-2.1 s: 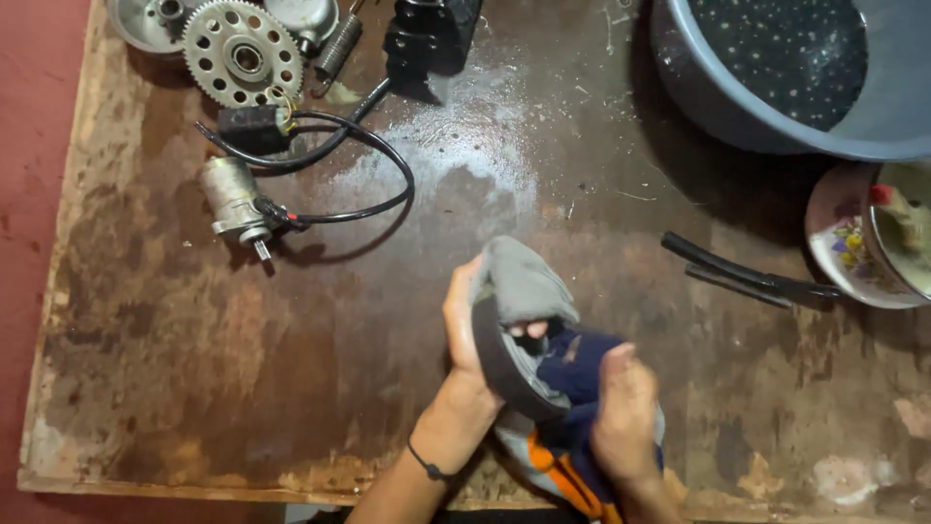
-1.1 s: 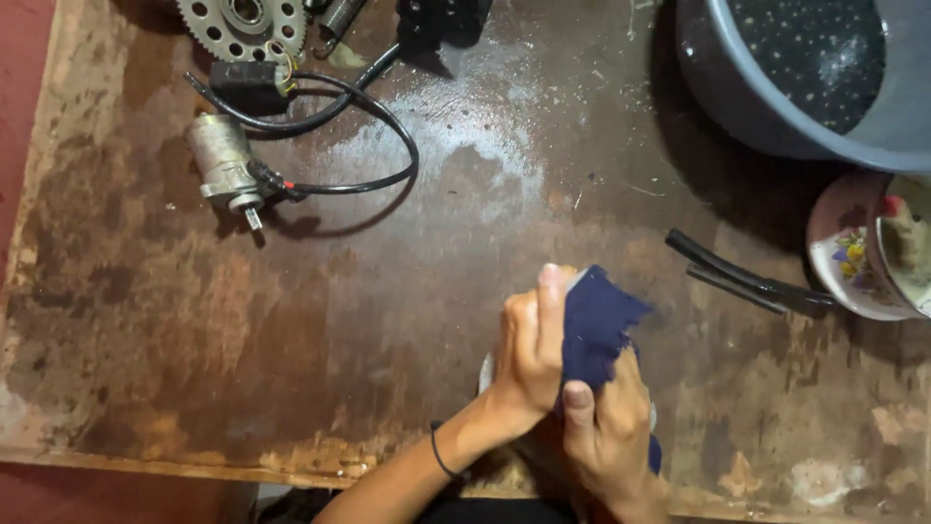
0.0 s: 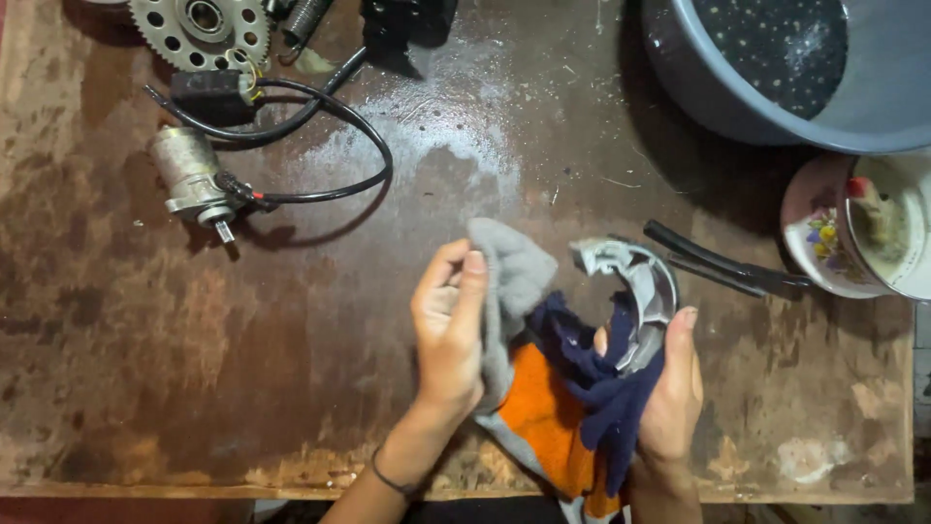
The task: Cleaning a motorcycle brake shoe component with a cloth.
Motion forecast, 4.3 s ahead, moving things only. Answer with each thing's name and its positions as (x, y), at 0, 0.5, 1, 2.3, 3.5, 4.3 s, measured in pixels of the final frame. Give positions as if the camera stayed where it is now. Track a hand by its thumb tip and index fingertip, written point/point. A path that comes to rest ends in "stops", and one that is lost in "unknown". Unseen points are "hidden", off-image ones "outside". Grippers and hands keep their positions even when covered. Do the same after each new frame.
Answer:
curved metal brake shoe: (646, 288) (637, 287) (583, 317) (516, 307) stops
grey, navy and orange cloth: (553, 381) (540, 380) (553, 392) (662, 427) (707, 433) (725, 403)
left hand: (481, 265)/(499, 253) (476, 310)/(401, 247) (540, 318)/(535, 284) (443, 393)/(427, 400) (537, 436)/(545, 358) (686, 426)/(688, 377)
right hand: (695, 318)/(622, 317) (684, 325)/(614, 323) (635, 342)/(605, 335) (813, 360)/(817, 334) (903, 497)/(831, 442) (880, 399)/(889, 383)

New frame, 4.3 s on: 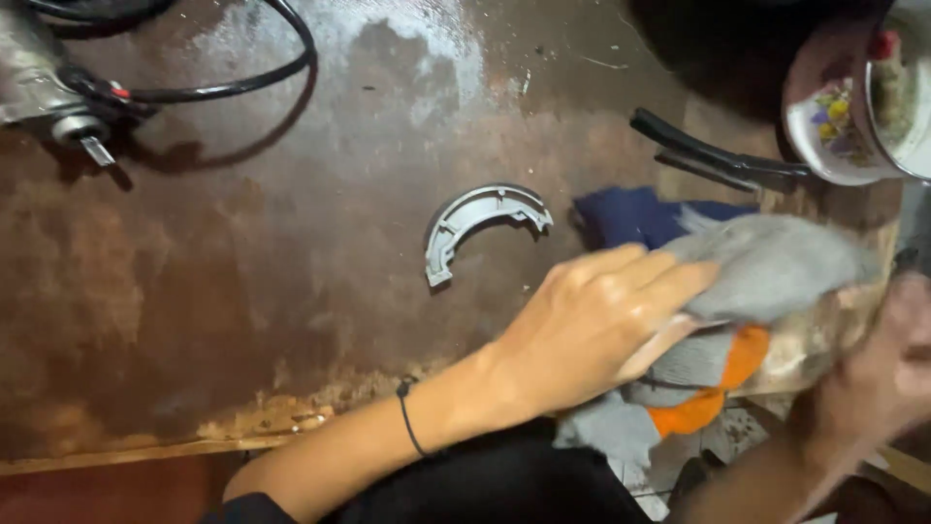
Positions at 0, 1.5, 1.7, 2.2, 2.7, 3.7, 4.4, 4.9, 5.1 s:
curved metal brake shoe: (473, 210) (473, 210) (473, 210) (487, 206) (496, 229) (505, 220) (507, 218) (498, 222) (499, 219)
grey, navy and orange cloth: (720, 298) hidden (743, 298) (694, 263) (657, 266) (664, 256) (672, 263) (663, 257) (668, 254)
left hand: (684, 329)/(691, 276) (670, 358)/(639, 347) (577, 319)/(545, 299) (494, 271)/(482, 175) (499, 266)/(488, 190) (506, 260)/(495, 202) stops

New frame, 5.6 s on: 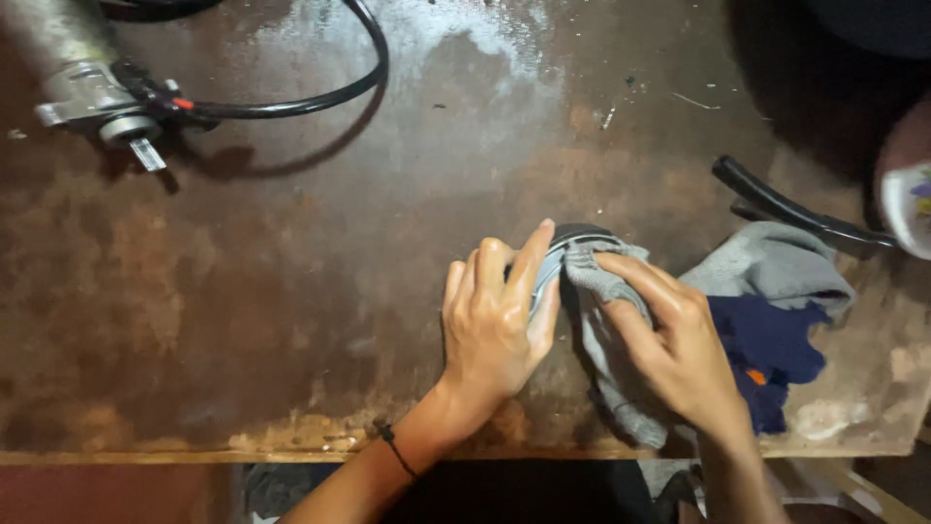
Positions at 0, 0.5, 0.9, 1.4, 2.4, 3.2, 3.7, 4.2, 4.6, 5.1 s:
curved metal brake shoe: (554, 255) (541, 261) (534, 267) (552, 265) (540, 265) (523, 268) (548, 250) stops
left hand: (550, 286)/(544, 223) (542, 317)/(529, 226) (527, 320)/(513, 249) (535, 296)/(523, 247) (545, 340)/(505, 238) (517, 335)/(500, 258) (507, 333)/(493, 262) (499, 310)/(487, 269) (493, 313)/(490, 274) (488, 319)/(490, 273)
right hand: (607, 303)/(594, 263) (582, 297)/(567, 255) (566, 315)/(551, 272) (596, 337)/(596, 288) (615, 312)/(631, 266) (565, 304)/(564, 257) (548, 324)/(539, 279) (542, 334)/(537, 286) (533, 315)/(522, 267) (534, 342)/(512, 312)

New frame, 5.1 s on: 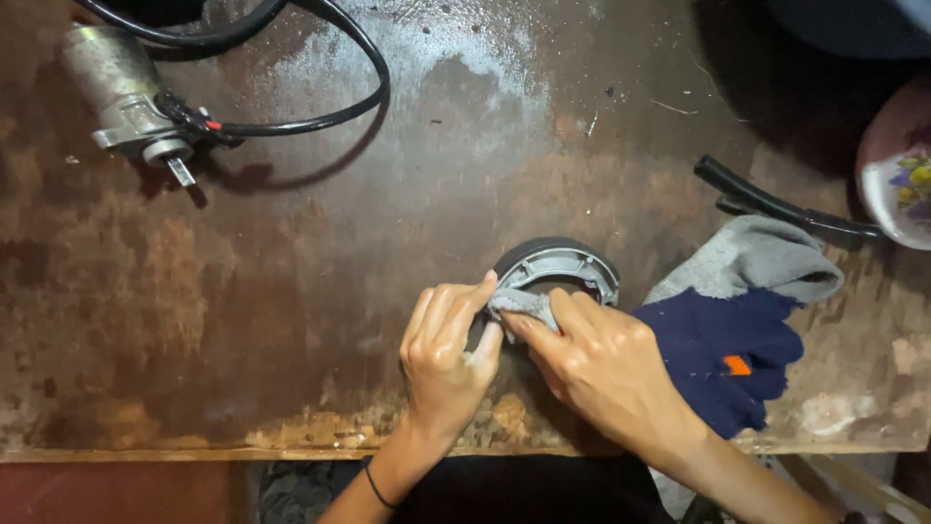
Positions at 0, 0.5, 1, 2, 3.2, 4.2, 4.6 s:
curved metal brake shoe: (550, 261) (519, 278) (509, 287) (528, 318) (537, 316) (525, 312) (521, 310)
left hand: (492, 324)/(492, 279) (489, 308)/(476, 283) (494, 305)/(489, 288) (535, 270)/(538, 224) (553, 302)/(571, 253) (550, 296)/(557, 254) (557, 300)/(557, 253)
right hand: (536, 344)/(514, 317) (581, 356)/(562, 303) (615, 337)/(614, 284) (573, 308)/(561, 266) (606, 342)/(611, 300) (594, 323)/(601, 290) (624, 315)/(628, 284)

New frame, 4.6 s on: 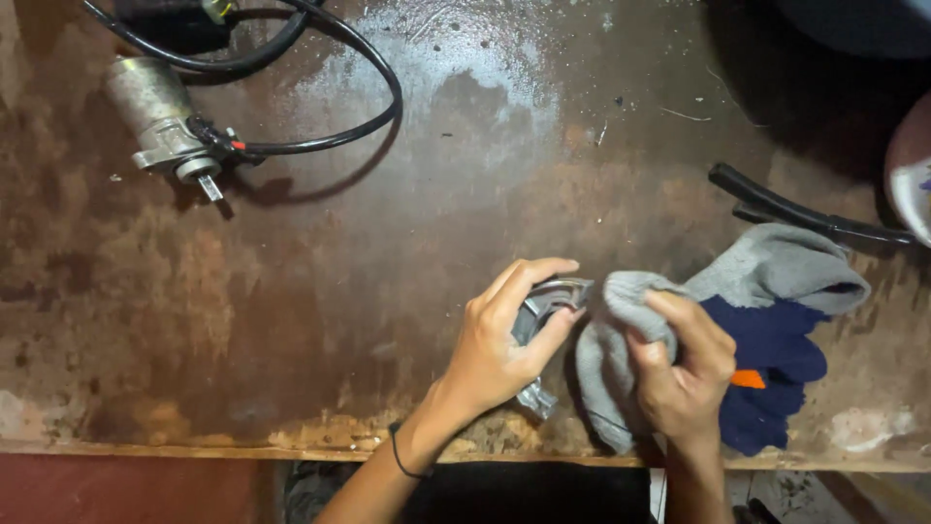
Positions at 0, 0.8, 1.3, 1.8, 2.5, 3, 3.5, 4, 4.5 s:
curved metal brake shoe: (529, 322) (543, 290) (550, 288) (539, 284) (561, 269) (544, 272) (547, 280) (542, 291) (534, 288)
grey, navy and orange cloth: (724, 316) (718, 326) (728, 327) (726, 324) (732, 328) (725, 324) (718, 323) (715, 326) (707, 330)
left hand: (567, 311)/(565, 265) (547, 303)/(554, 250) (550, 312)/(561, 252) (537, 328)/(517, 258) (522, 275)/(540, 240) (493, 284)/(540, 246) (474, 303)/(546, 253) (461, 322)/(551, 263) (450, 316)/(545, 262)
right hand: (638, 328)/(642, 295) (586, 323)/(586, 280) (579, 328)/(574, 290) (600, 306)/(606, 265) (554, 356)/(547, 315) (573, 329)/(573, 284) (561, 362)/(551, 317) (556, 371)/(538, 330) (547, 363)/(538, 324)

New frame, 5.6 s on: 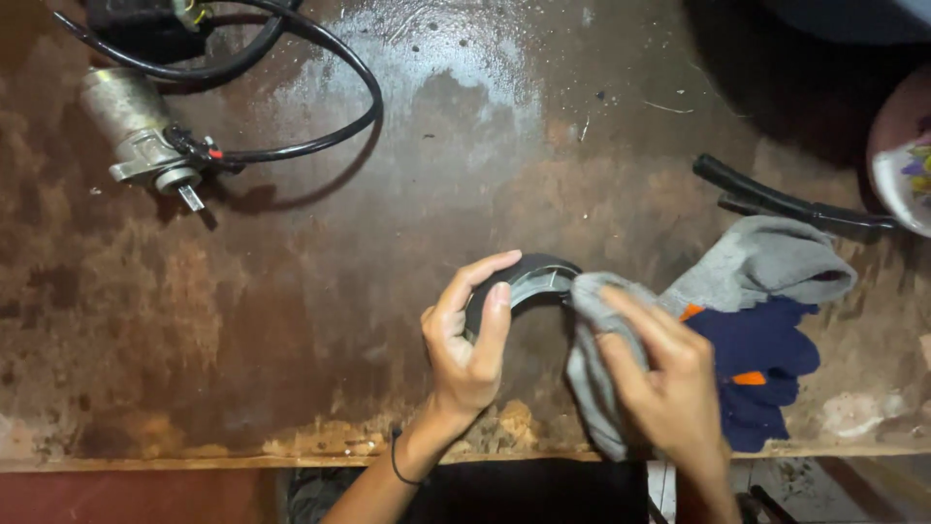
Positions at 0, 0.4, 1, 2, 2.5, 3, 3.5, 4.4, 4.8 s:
curved metal brake shoe: (521, 277) (529, 284) (538, 284) (523, 288) (535, 282) (550, 270) (557, 276) (538, 276) (539, 284)
left hand: (501, 288)/(509, 255) (527, 298)/(526, 261) (541, 309)/(533, 255) (539, 297)/(528, 249) (520, 313)/(553, 239) (529, 310)/(555, 237) (526, 315)/(565, 239) (555, 284)/(552, 231) (546, 288)/(556, 234)
right hand: (611, 330)/(613, 287) (585, 328)/(585, 281) (587, 306)/(591, 266) (574, 306)/(568, 265) (577, 342)/(561, 298) (572, 361)/(552, 318) (575, 353)/(555, 312) (597, 290)/(596, 250) (586, 314)/(582, 266)

